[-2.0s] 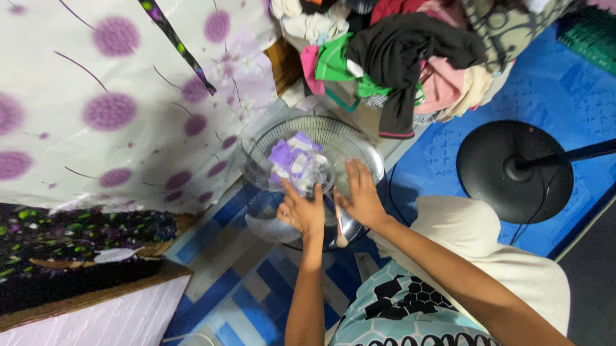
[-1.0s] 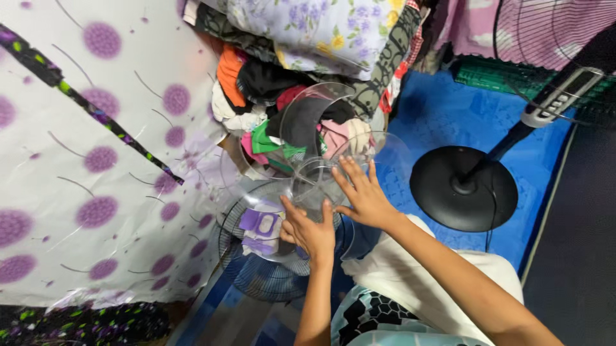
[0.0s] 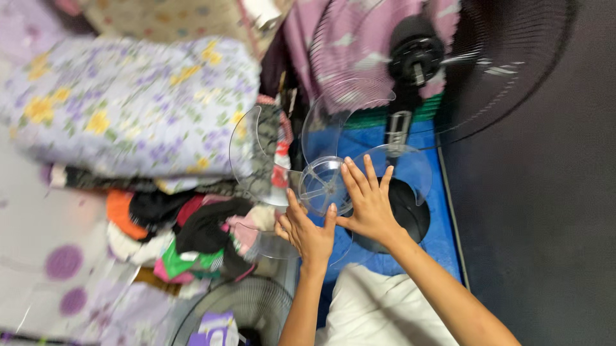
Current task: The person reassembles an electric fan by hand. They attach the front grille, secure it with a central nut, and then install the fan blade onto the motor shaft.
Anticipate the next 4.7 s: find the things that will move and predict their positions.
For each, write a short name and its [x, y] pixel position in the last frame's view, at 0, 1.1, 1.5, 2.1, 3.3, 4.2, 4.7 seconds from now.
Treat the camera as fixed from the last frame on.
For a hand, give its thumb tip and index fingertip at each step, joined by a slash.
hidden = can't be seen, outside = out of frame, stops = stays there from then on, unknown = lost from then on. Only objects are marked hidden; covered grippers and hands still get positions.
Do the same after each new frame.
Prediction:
clear plastic fan blade: [326, 186] [410, 116] [416, 97] [419, 96] [412, 92] [408, 85] [409, 84]
left hand: [336, 207]/[288, 191] [407, 143]/[364, 114] [394, 126]/[364, 94] [369, 107]/[354, 85] [359, 29]/outside [363, 30]/outside [361, 32]/outside
right hand: [332, 215]/[345, 165] [387, 148]/[445, 107] [393, 130]/[449, 91] [393, 128]/[453, 87] [390, 127]/[440, 82] [387, 119]/[439, 75] [388, 117]/[438, 74]

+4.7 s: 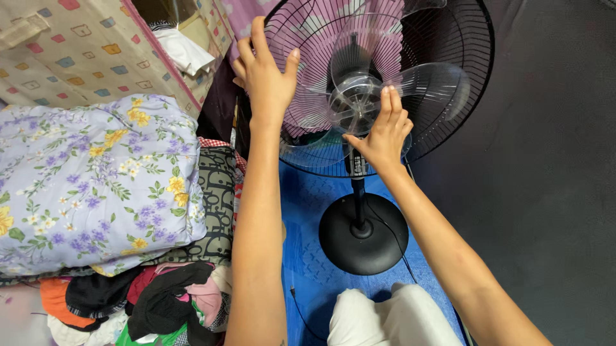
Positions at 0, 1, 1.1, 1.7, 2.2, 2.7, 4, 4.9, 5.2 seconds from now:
clear plastic fan blade: [359, 104] [360, 106] [361, 107] [362, 108] [363, 111] [390, 114] stops
left hand: [297, 55]/[261, 18] [297, 59]/[261, 20] [297, 59]/[261, 20] [300, 64]/[263, 22] [303, 70]/[259, 21] [312, 135]/[277, 105] [183, 328]/[136, 331] outside [268, 339]/[246, 338]
right hand: [346, 137]/[388, 89] [342, 136]/[393, 96] [342, 137]/[395, 97] [338, 137]/[398, 102] [339, 147]/[401, 106] [339, 170]/[402, 123] [198, 322]/[176, 273] [263, 342]/[241, 319] [277, 336]/[256, 315]

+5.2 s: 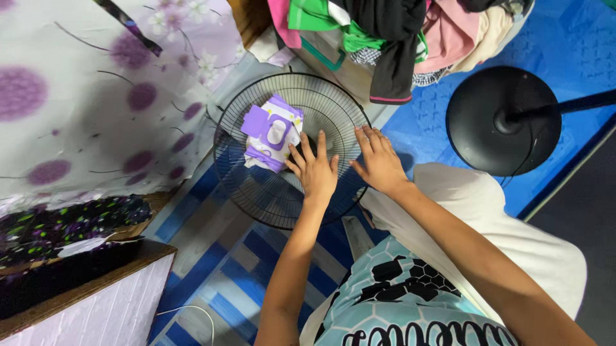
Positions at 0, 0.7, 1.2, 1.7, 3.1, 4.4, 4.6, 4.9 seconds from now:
small translucent fan nut: hidden [319, 148] [318, 154] [345, 156] outside outside outside outside
left hand: [337, 156]/[321, 134] [339, 167]/[328, 152] [337, 166]/[324, 156] [356, 161]/[351, 151] outside outside unknown
right hand: [351, 163]/[359, 127] [360, 174]/[366, 142] [359, 175]/[365, 144] [363, 184]/[370, 145] [612, 249]/outside outside outside outside

